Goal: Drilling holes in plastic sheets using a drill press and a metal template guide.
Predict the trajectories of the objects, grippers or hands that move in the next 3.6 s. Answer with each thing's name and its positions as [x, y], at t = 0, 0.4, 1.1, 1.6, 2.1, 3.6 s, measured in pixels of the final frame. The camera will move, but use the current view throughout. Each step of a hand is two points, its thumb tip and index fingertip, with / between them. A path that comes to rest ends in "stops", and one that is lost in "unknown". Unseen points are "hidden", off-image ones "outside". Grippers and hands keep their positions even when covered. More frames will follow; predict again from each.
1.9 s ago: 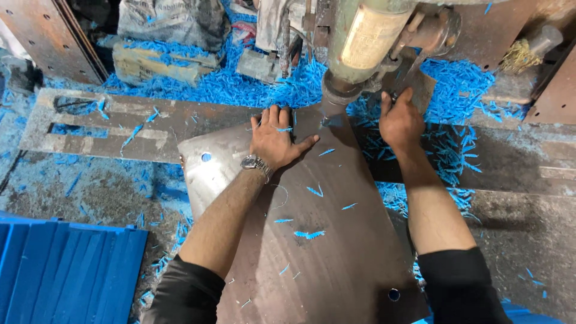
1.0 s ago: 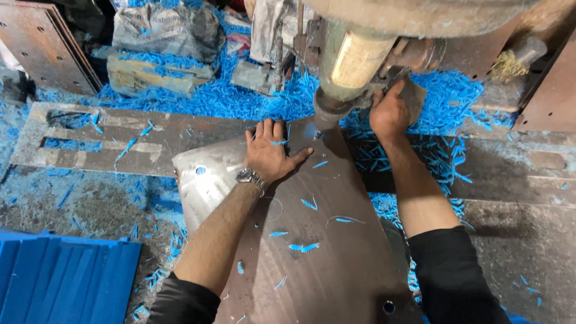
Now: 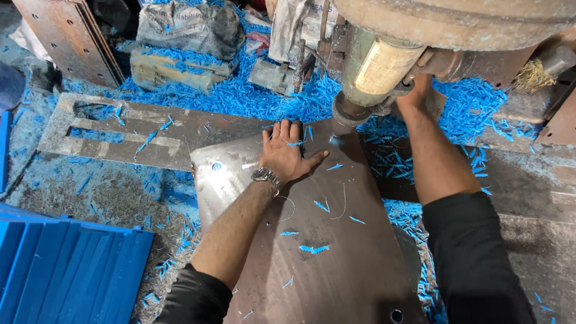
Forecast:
brown metal template plate with corner holes over a blue plastic sheet: [307, 241] [307, 238] [303, 239] [307, 262] [282, 256] [260, 258]
drill press feed lever with black knob: [419, 68] [447, 60] [538, 33] [534, 55] hidden hidden
left hand: [321, 157]/[297, 126] [325, 155]/[298, 124] [325, 154]/[295, 124] outside outside [144, 266]/[149, 259]
right hand: [417, 65]/[400, 70] [397, 73]/[405, 77] outside/[556, 75] [417, 302]/[425, 295] [364, 320]/[384, 318] outside/[406, 304]

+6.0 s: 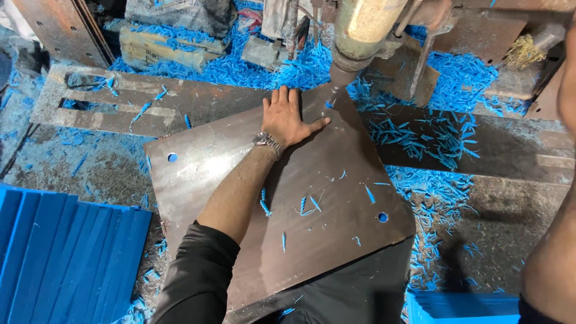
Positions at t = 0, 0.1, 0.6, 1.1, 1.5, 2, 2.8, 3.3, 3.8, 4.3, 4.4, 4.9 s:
drill press feed lever with black knob: hidden [507, 34] [477, 78] [470, 83] [461, 85] [458, 89] [452, 87] [449, 90] [445, 88] [440, 91] [436, 91] [434, 91]

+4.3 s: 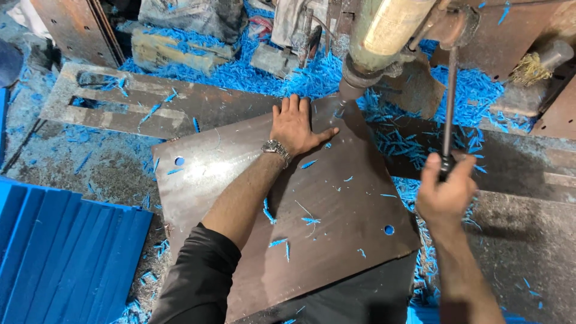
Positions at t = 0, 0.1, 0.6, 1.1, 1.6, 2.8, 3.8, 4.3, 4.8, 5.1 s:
drill press feed lever with black knob: [450, 105] [445, 105] [443, 105] [441, 104] [432, 100] [427, 89] [425, 81] [421, 75] [418, 69] [420, 68]
right hand: [433, 155]/[447, 154] [426, 154]/[443, 153] [424, 153]/[439, 153] [418, 151]/[432, 151] [408, 145]/[421, 145] [397, 123]/[420, 123] [399, 100]/[426, 98] [402, 87]/[426, 84] [404, 83]/[428, 70] [396, 79]/[410, 70]

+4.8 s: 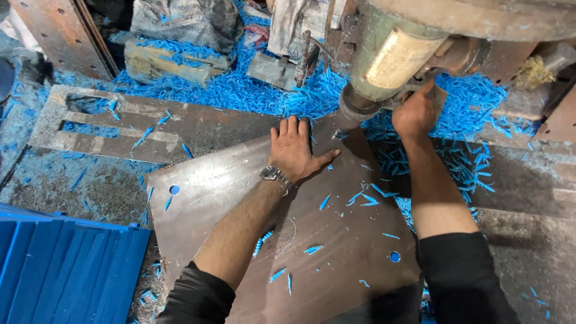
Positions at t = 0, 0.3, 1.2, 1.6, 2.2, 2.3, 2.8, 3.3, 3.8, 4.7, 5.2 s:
brown metal template plate with corner holes over a blue plastic sheet: [284, 224] [284, 225] [289, 229] [291, 227] [289, 225] [288, 228] [276, 253] [279, 257] [228, 222] [231, 224] [276, 255]
drill press feed lever with black knob: [421, 81] [423, 80] [428, 87] [431, 91] [523, 36] [553, 18] hidden hidden hidden hidden hidden
left hand: [335, 154]/[305, 122] [336, 153]/[305, 121] [341, 154]/[307, 122] [340, 157]/[310, 121] [343, 158]/[308, 126] [344, 163]/[311, 130] outside/[444, 314] outside [127, 308]/[104, 280] [149, 259]/[140, 262] [188, 260]/[186, 250]
right hand: [406, 96]/[432, 81] [398, 91]/[413, 82] [431, 66]/[422, 58] [407, 103]/[416, 111] outside outside [495, 224]/[478, 225] [392, 273]/[411, 289] outside/[311, 322] [367, 272]/[379, 268] outside

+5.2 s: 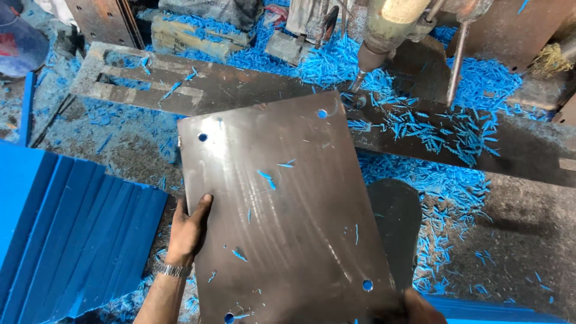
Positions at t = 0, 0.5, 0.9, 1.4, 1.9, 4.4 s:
brown metal template plate with corner holes over a blue plastic sheet: [284, 213] [305, 191] [306, 191] [307, 196] [307, 199] [305, 201]
left hand: [207, 199]/[204, 194] [226, 179]/[221, 179] [235, 168]/[200, 150] [328, 119]/[303, 85] [336, 118]/[307, 87] [336, 119]/[302, 86]
right hand: [380, 303]/[401, 289] [403, 294]/[420, 277] [402, 295]/[422, 284] [403, 296]/[424, 284] [407, 303]/[419, 282] unknown

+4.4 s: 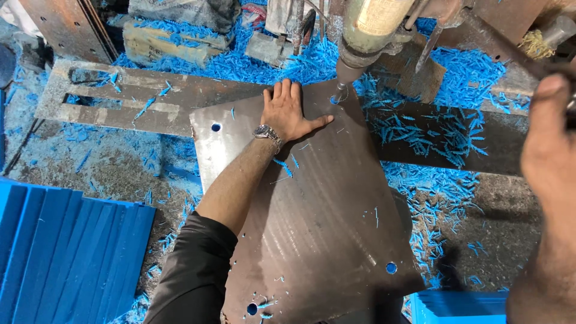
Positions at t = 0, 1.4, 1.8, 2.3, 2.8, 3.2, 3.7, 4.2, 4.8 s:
drill press feed lever with black knob: hidden [473, 82] [469, 80] [465, 83] [461, 82] [459, 83] [452, 85] [448, 84] [442, 88]

